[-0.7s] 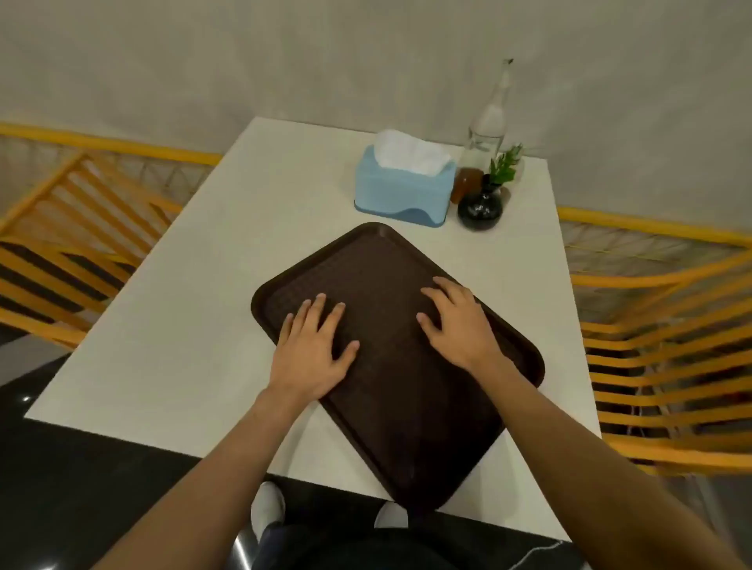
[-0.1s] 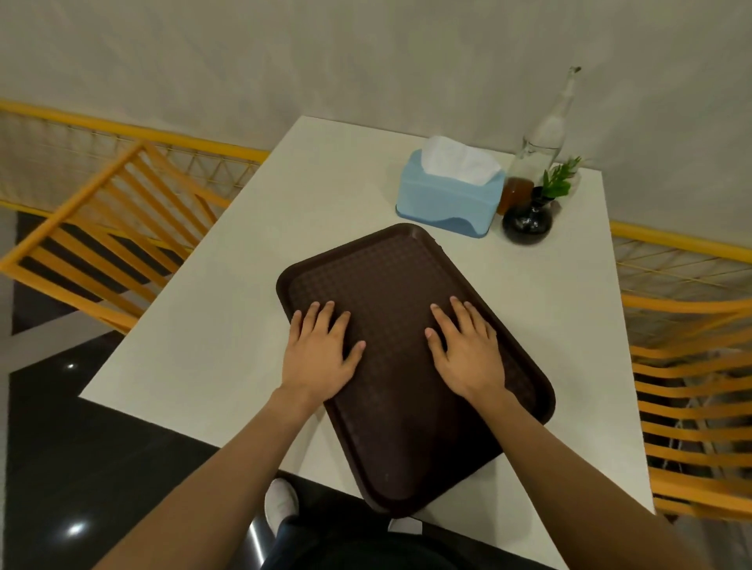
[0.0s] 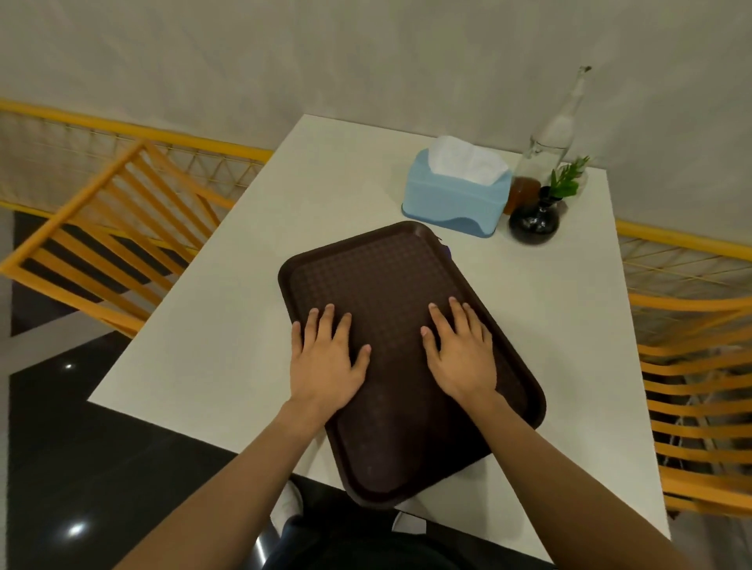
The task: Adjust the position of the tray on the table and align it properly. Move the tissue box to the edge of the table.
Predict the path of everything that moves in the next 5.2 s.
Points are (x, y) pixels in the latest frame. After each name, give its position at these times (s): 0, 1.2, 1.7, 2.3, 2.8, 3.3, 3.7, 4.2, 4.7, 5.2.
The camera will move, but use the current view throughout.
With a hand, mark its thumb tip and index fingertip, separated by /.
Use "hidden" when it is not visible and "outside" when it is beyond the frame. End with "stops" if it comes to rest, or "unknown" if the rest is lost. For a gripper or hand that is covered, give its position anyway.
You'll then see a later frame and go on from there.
dark brown plastic tray: (399, 355) (305, 300) (279, 274) (272, 288) (279, 279) (278, 281) (277, 282) (285, 258) stops
left hand: (367, 343)/(346, 313) (271, 292)/(273, 261) (236, 243)/(238, 220) (215, 272)/(204, 236) (223, 263)/(214, 229) (224, 265)/(212, 230) (223, 265)/(213, 230) (246, 234)/(251, 210) (416, 195)/(396, 157) (439, 204)/(424, 171)
right hand: (428, 327)/(434, 307) (378, 293)/(395, 279) (343, 276)/(369, 258) (313, 306)/(366, 289) (320, 300)/(366, 278) (319, 301)/(365, 280) (317, 300)/(362, 279) (385, 284)/(393, 270) (472, 210)/(494, 191) (466, 221)/(502, 199)

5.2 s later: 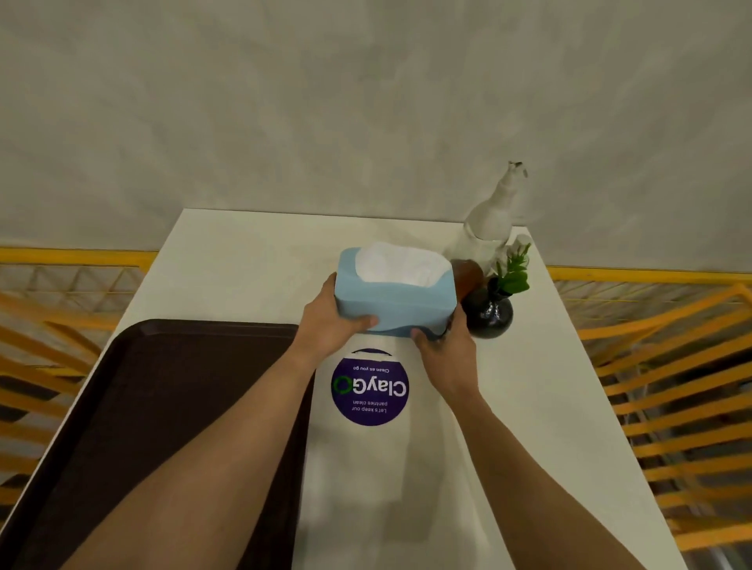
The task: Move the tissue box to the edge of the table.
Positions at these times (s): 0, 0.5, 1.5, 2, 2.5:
light blue tissue box: (396, 291) (342, 264) (197, 237) (205, 219) (221, 210)
left hand: (378, 319)/(350, 276) (318, 292)/(290, 245) (163, 258)/(148, 220) (183, 251)/(164, 205) (189, 242)/(175, 198)
right hand: (413, 329)/(446, 296) (371, 305)/(397, 274) (222, 267)/(256, 239) (222, 240)/(255, 214) (243, 240)/(272, 212)

